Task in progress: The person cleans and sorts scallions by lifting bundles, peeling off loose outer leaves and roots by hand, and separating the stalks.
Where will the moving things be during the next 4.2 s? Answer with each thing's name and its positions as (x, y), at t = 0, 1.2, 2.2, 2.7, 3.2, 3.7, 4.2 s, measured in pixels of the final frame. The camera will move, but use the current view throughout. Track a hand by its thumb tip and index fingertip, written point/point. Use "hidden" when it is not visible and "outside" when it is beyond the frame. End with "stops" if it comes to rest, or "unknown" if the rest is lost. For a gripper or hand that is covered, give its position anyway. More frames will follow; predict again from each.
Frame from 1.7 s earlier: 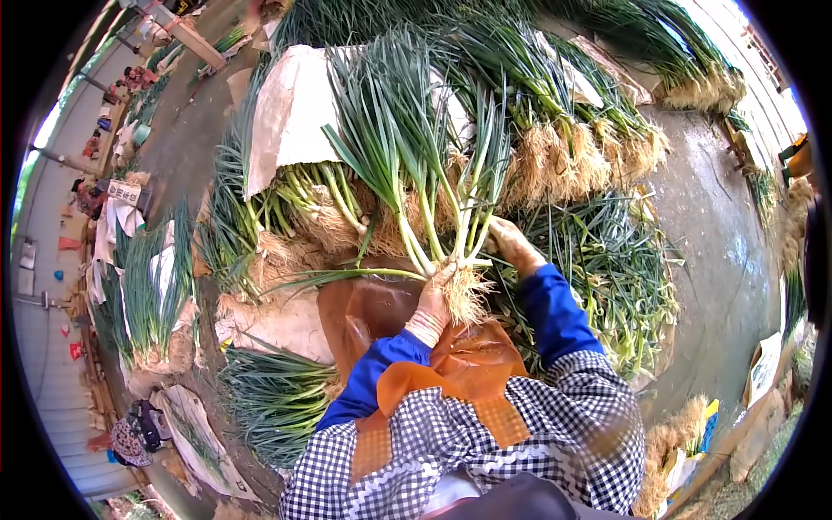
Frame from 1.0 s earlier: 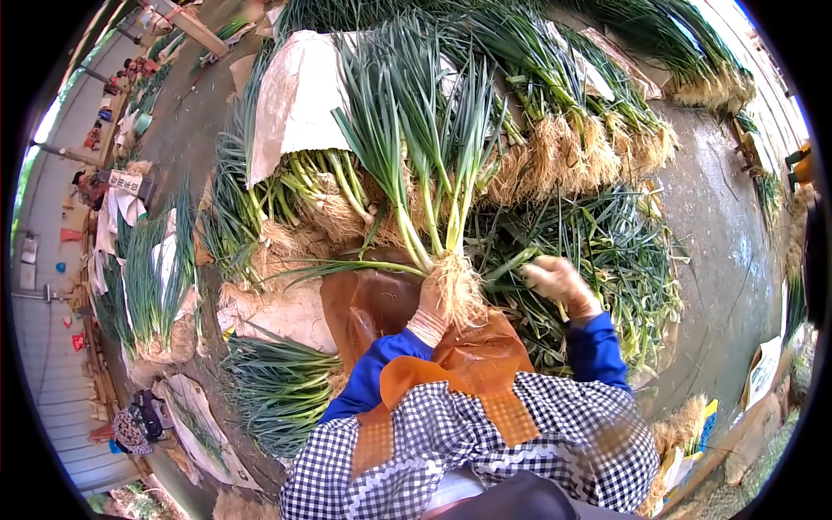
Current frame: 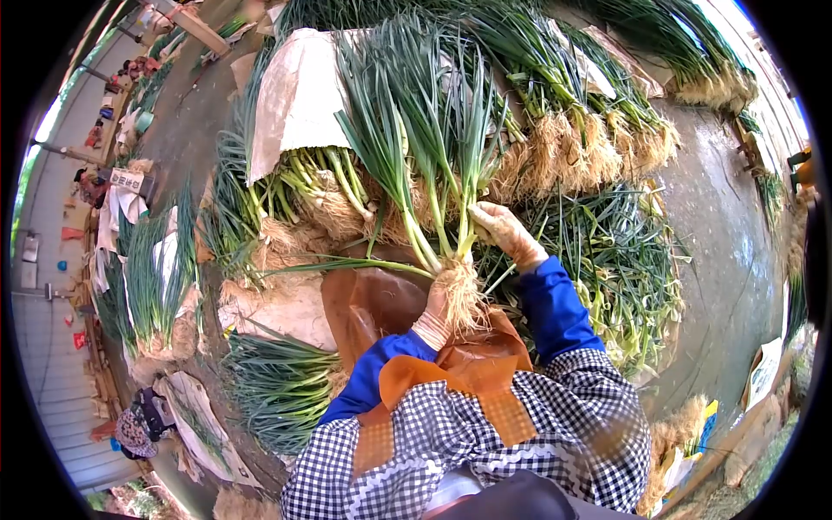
left hand: (455, 269)/(469, 260) (454, 259)/(458, 248) (444, 253)/(456, 248) (442, 264)/(454, 253) (454, 262)/(456, 252) (459, 266)/(460, 255) (444, 281)/(435, 251)
right hand: (472, 210)/(467, 218) (453, 258)/(466, 259) (512, 288)/(519, 291) (465, 236)/(458, 239) (467, 256)/(474, 259) (475, 231)/(470, 223) (468, 258)/(474, 220)

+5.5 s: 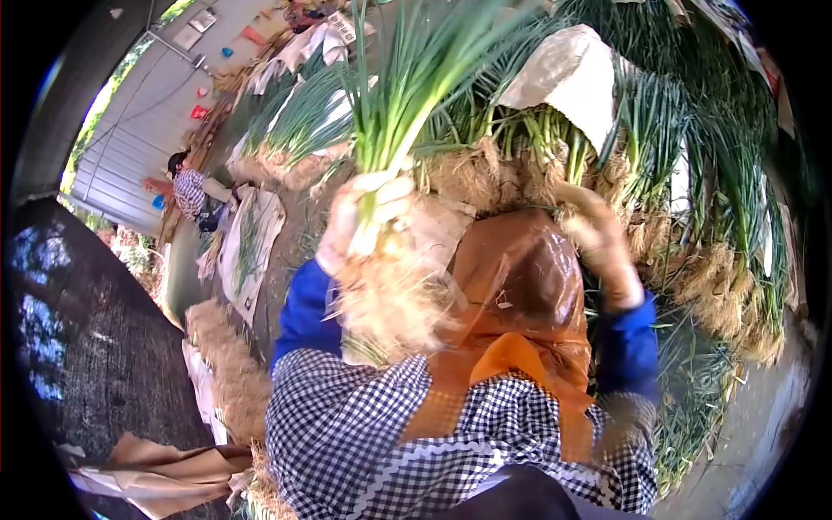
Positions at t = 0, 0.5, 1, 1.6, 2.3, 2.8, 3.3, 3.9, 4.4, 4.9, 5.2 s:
bunch of scallions: (390, 143) (377, 163) (317, 199) (373, 307) hidden hidden hidden hidden hidden hidden hidden
bunch of scallions: hidden hidden hidden hidden (561, 131) (575, 191) (567, 195) (578, 207) (567, 206) (556, 207) (564, 208)
left hand: (382, 170)/(413, 163) (365, 184)/(383, 176) (303, 206)/(310, 194) (374, 340)/(380, 336) (435, 252)/(434, 239) (592, 272)/(596, 260) (580, 267)/(581, 266) (583, 285)/(588, 276) (571, 274)/(581, 272) (554, 270)/(572, 273) (565, 279)/(585, 285)
right hand: (577, 217)/(571, 188) (626, 314)/(629, 308) (514, 239)/(514, 260) (636, 292)/(629, 308) (559, 152)/(573, 147) (587, 214)/(580, 218) (628, 319)/(637, 313) (585, 264)/(592, 262) (626, 257)/(622, 272) (605, 261)/(604, 274) (567, 187)/(562, 204)

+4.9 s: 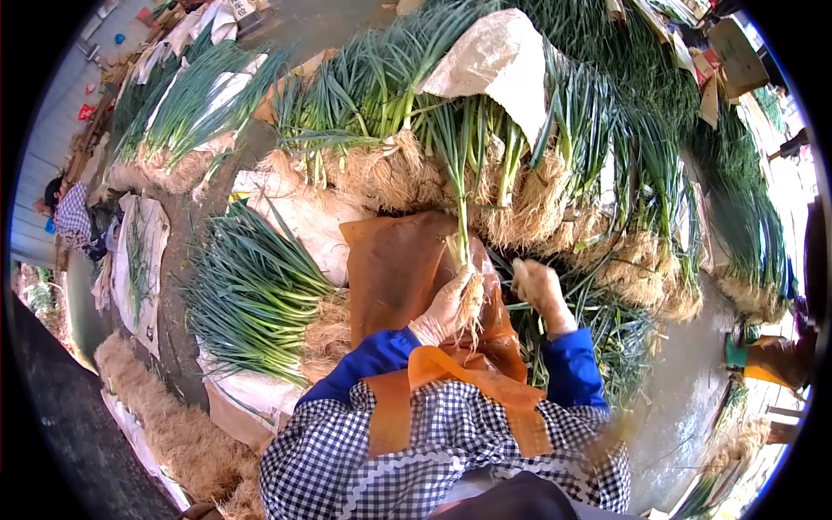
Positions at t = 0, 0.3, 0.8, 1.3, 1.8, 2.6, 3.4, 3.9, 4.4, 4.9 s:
bunch of scallions: (460, 208) (469, 208) (456, 205) (469, 206) (463, 202) (467, 206) (456, 204) (449, 199) (480, 213) (473, 219)
left hand: (461, 271)/(480, 273) (473, 278)/(493, 280) (452, 262)/(473, 274) (467, 276)/(477, 271) (468, 265)/(477, 260) (481, 278)/(462, 269) (470, 276)/(463, 273) (464, 252)/(470, 251) (495, 287)/(495, 267) (474, 278)/(480, 267)
right hand: (512, 257)/(510, 268) (473, 190)/(467, 204) (500, 251)/(504, 246) (471, 222)/(485, 228) (549, 302)/(557, 306) (475, 266)/(501, 270) (465, 253)/(469, 257) (508, 213)/(518, 215) (487, 264)/(491, 266) (495, 229)/(487, 232)

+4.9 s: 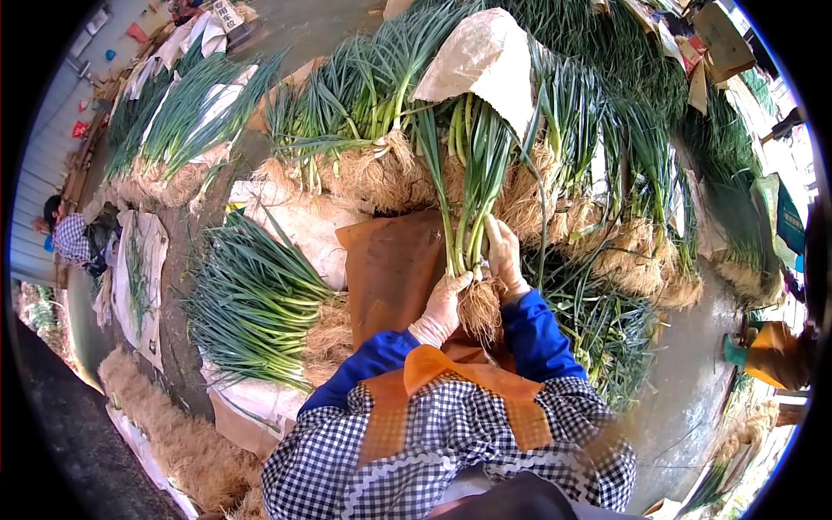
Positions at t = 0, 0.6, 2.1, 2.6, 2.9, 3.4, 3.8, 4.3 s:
bunch of scallions: (465, 214) (463, 212) (465, 212) (428, 190) (463, 210) (465, 209) (464, 212) (475, 216)
left hand: (469, 273)/(475, 261) (472, 274)/(467, 261) (467, 268)/(468, 260) (443, 260)/(446, 256) (483, 285)/(484, 272) (484, 277)/(481, 262) (482, 278)/(475, 261) (496, 301)/(492, 280)
right hand: (487, 223)/(480, 227) (467, 229)/(480, 220) (486, 235)/(483, 235) (516, 237)/(498, 242) (477, 235)/(484, 236) (500, 246)/(509, 262) (483, 217)/(497, 235) (556, 278)/(548, 288)

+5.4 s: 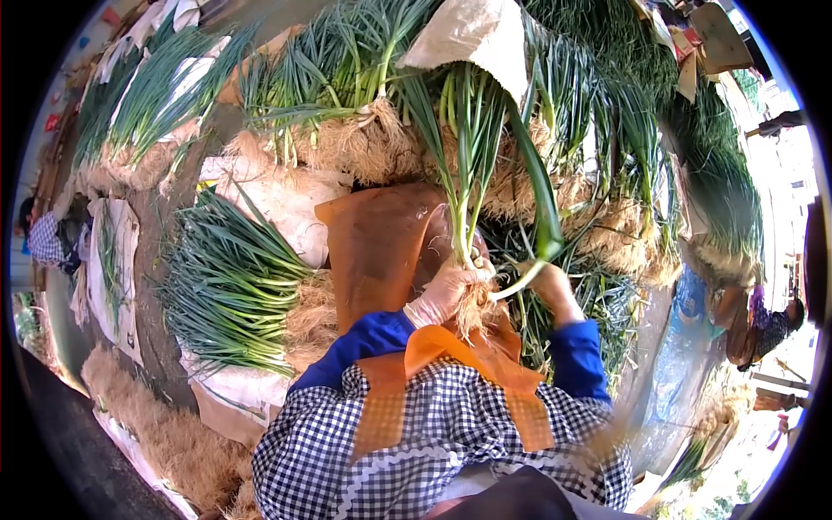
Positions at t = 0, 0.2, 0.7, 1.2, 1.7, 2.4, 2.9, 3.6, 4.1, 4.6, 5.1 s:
bunch of scallions: (468, 195) (462, 191) (459, 200) (460, 200) (452, 200) (461, 194) (423, 171) (459, 196) (443, 186) (437, 182) (446, 166)
left hand: (485, 272)/(480, 256) (472, 263)/(476, 259) (459, 259)/(468, 262) (432, 249)/(450, 255) (410, 239)/(439, 246) (442, 283)/(451, 276) (435, 295)/(442, 278) (481, 272)/(489, 266) (455, 255)/(464, 255) (447, 261)/(459, 252) (438, 252)/(453, 245)
right hand: (530, 271)/(531, 261) (473, 209)/(459, 212) (480, 196)/(465, 197) (463, 266)/(454, 244) (473, 287)/(459, 279) (447, 263)/(454, 243) (536, 136)/(543, 144) (508, 208)/(495, 210) (549, 286)/(545, 292) (529, 279)/(535, 273) (508, 242)/(501, 242)

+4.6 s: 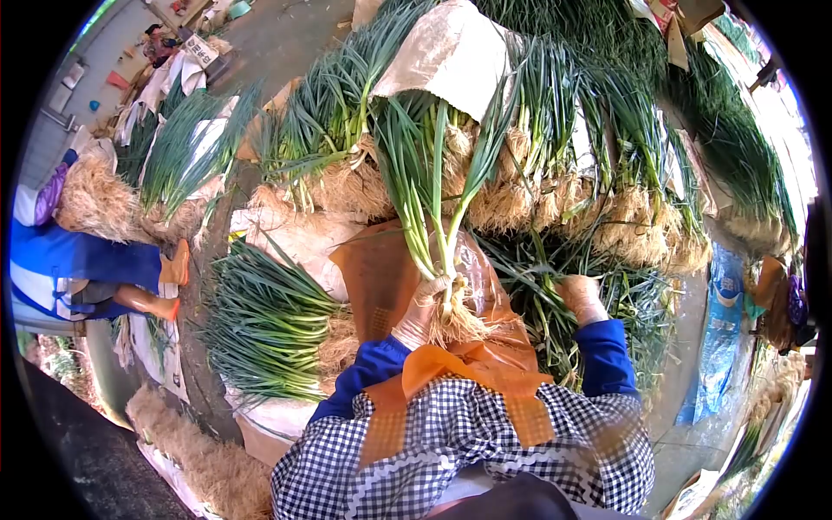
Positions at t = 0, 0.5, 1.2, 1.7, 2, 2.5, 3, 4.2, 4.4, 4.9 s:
bunch of scallions: (426, 208) (423, 193) (446, 207) (449, 220) (453, 225) (451, 225) (311, 192) (448, 245) (444, 238) (433, 227)
leafy clump of scallions: hidden hidden hidden hidden hidden hidden (541, 126) (560, 236) (548, 230) (523, 206)
left hand: (445, 281)/(459, 271) (427, 273)/(443, 265) (479, 269)/(496, 256) (481, 294)/(486, 282) (481, 297)/(488, 284) (475, 295)/(488, 293) (398, 339)/(402, 303) (502, 308)/(512, 303) (509, 310)/(517, 287) (503, 293)/(506, 280)
right hand: (543, 287)/(550, 281) (486, 253)/(484, 255) (501, 295)/(509, 297) (492, 257)/(496, 266) (521, 262)/(520, 274) (524, 314)/(527, 321) (509, 134)/(529, 142) (519, 301)/(510, 284) (549, 268)/(529, 241) (495, 252)/(500, 244)

